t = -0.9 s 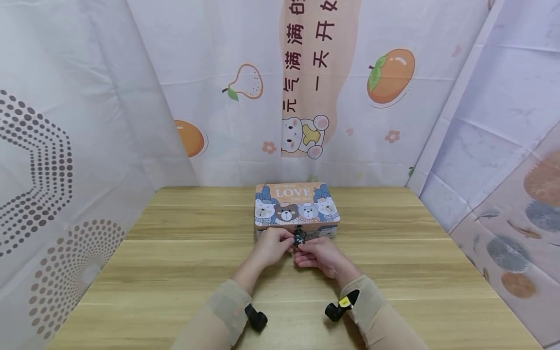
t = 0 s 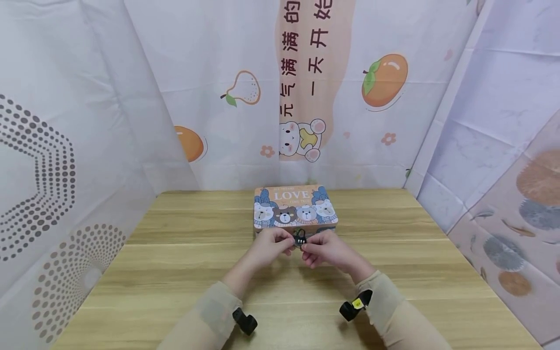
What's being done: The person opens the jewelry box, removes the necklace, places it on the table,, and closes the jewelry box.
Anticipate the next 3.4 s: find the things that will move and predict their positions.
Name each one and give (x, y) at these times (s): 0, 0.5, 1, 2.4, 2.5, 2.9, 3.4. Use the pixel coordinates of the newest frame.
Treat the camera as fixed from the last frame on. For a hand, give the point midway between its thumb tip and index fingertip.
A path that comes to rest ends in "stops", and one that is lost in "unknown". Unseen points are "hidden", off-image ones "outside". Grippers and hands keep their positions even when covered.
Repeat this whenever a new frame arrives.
small black combination padlock: (300, 239) (300, 243) (306, 247) (300, 271) stops
left hand: (292, 243) (291, 248) (288, 251) (287, 277) (286, 279) (285, 280) (282, 276)
right hand: (301, 254) (303, 258) (309, 263) (303, 285) stops

